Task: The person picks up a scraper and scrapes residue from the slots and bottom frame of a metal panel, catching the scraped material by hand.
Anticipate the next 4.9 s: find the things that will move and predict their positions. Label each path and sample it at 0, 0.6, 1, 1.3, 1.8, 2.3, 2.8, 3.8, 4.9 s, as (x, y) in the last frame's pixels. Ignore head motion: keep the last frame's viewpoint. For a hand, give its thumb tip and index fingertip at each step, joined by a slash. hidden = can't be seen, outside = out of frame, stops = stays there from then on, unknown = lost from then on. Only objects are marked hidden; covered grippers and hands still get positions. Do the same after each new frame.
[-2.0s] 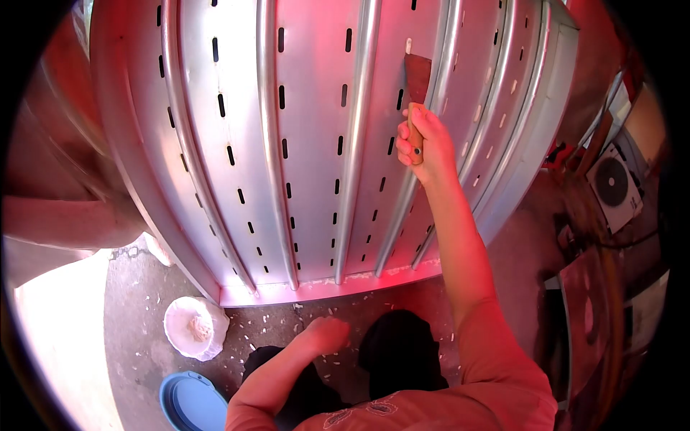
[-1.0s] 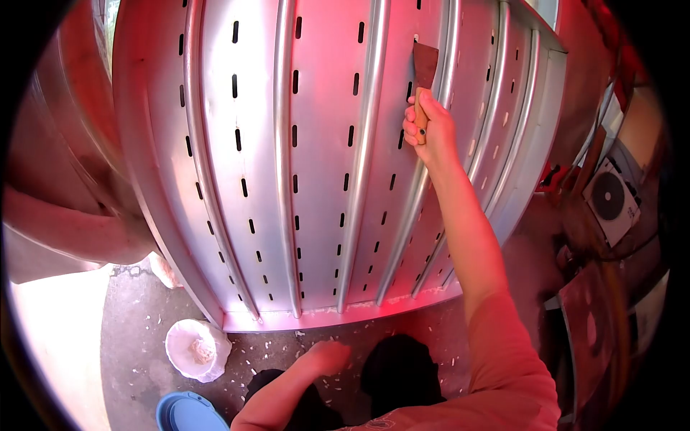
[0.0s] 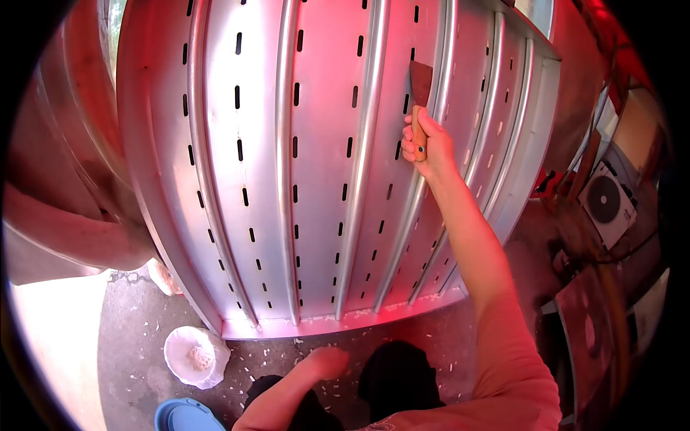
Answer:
metal scraper with wooden handle: (419, 105) (398, 215) (400, 305) (399, 309) (421, 236) (407, 267) (404, 297) (414, 278) (420, 248)
right hand: (425, 110)/(411, 122) (405, 218)/(393, 232) (401, 308)/(397, 316) (399, 311)/(395, 319) (424, 239)/(414, 250) (409, 271)/(403, 280) (403, 304)/(401, 309) (415, 282)/(408, 289) (422, 254)/(412, 262)

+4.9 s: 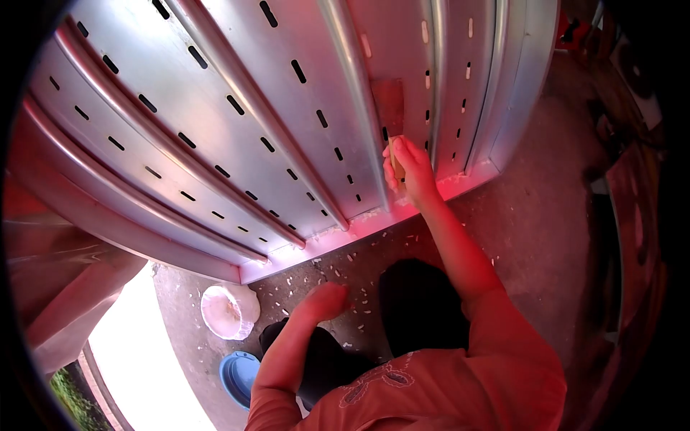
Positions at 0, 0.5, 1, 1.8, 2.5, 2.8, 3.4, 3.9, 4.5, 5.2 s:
metal scraper with wooden handle: (394, 131) (394, 112) (388, 101) (384, 61) (388, 54) outside outside outside outside outside
right hand: (399, 140)/(388, 155) (396, 118)/(387, 135) (394, 107)/(384, 125) (385, 64)/(378, 84) (391, 60)/(384, 83) outside/(363, 11) outside outside/(387, 0) outside outside

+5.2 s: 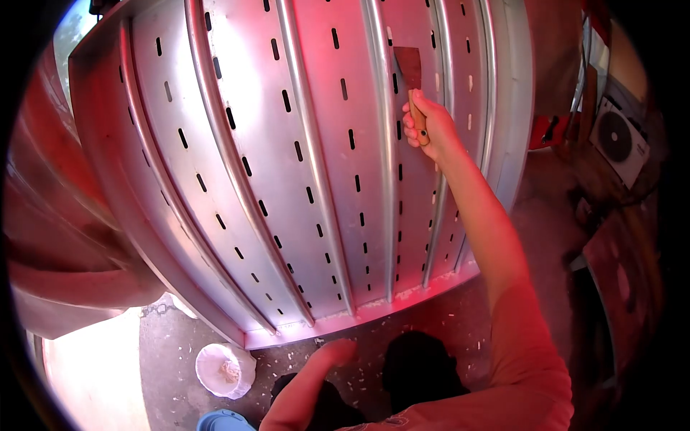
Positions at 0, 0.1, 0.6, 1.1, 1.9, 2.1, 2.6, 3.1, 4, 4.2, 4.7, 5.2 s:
metal scraper with wooden handle: (414, 89) (407, 67) (409, 43) (400, 28) (414, 83) (415, 171) (425, 278) (426, 282) (428, 278) (427, 276) (420, 300) (429, 261)
right hand: (416, 91)/(409, 109) (411, 70)/(402, 88) (409, 43)/(402, 61) (395, 24)/(394, 41) (419, 81)/(411, 102) (418, 173)/(412, 183) (429, 282)/(426, 291) (430, 282)/(426, 291) (432, 279)/(427, 291) (431, 275)/(428, 286) (427, 302)/(424, 299) (434, 263)/(428, 268)

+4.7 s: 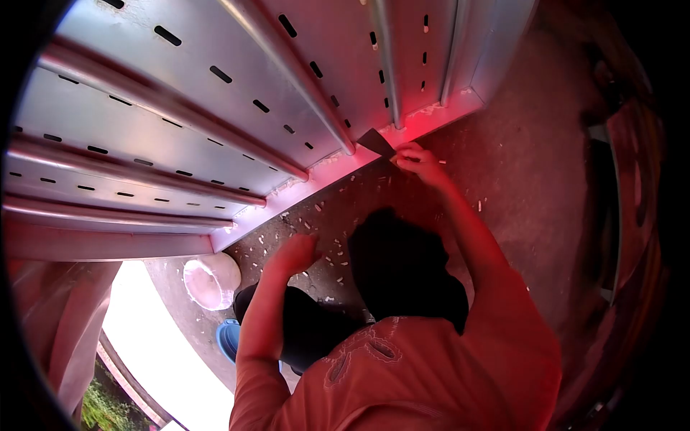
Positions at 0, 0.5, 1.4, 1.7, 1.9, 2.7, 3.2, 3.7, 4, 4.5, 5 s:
metal scraper with wooden handle: (389, 153) (389, 98) (391, 83) (387, 74) (373, 19) (367, 8) outside outside outside outside outside
right hand: (400, 157)/(395, 152) (398, 101)/(389, 108) (401, 87)/(391, 98) (397, 75)/(387, 90) (391, 33)/(377, 49) (385, 11)/(371, 28) outside/(355, 17) outside/(362, 19) outside outside outside

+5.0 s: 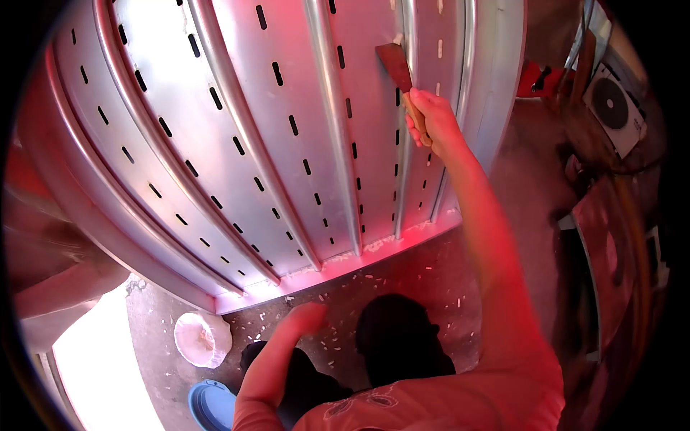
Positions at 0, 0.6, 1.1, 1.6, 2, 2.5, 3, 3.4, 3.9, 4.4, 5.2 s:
metal scraper with wooden handle: (405, 91) (401, 88) (404, 99) (398, 60) (404, 59) (402, 60) (404, 11) outside outside outside (377, 27)
right hand: (414, 95)/(406, 111) (412, 89)/(400, 105) (415, 97)/(403, 117) (412, 68)/(393, 77) (415, 58)/(399, 69) (417, 62)/(396, 77) (414, 15)/(396, 29) outside/(392, 5) outside outside (385, 27)/(372, 46)

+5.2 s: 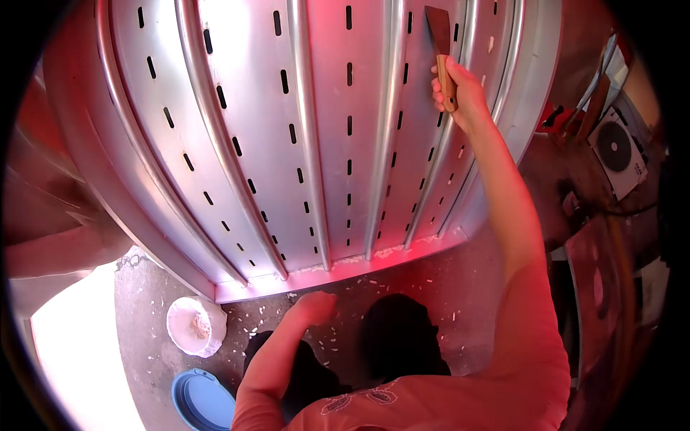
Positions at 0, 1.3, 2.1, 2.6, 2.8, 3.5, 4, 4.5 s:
metal scraper with wooden handle: (443, 56) (441, 231) (443, 218) (452, 185) (449, 202) (468, 164) (471, 162) (481, 156)
left hand: (336, 313)/(327, 307) (314, 119)/(283, 113) (320, 119)/(289, 115) (319, 122)/(290, 114) (319, 119)/(291, 112) (319, 120)/(292, 111) (316, 123)/(291, 114) (316, 125)/(293, 117)
right hand: (450, 58)/(435, 71) (442, 237)/(439, 239) (446, 220)/(438, 224) (456, 195)/(448, 200) (451, 201)/(444, 207) (473, 167)/(464, 177) (475, 163)/(466, 173) (480, 167)/(481, 163)

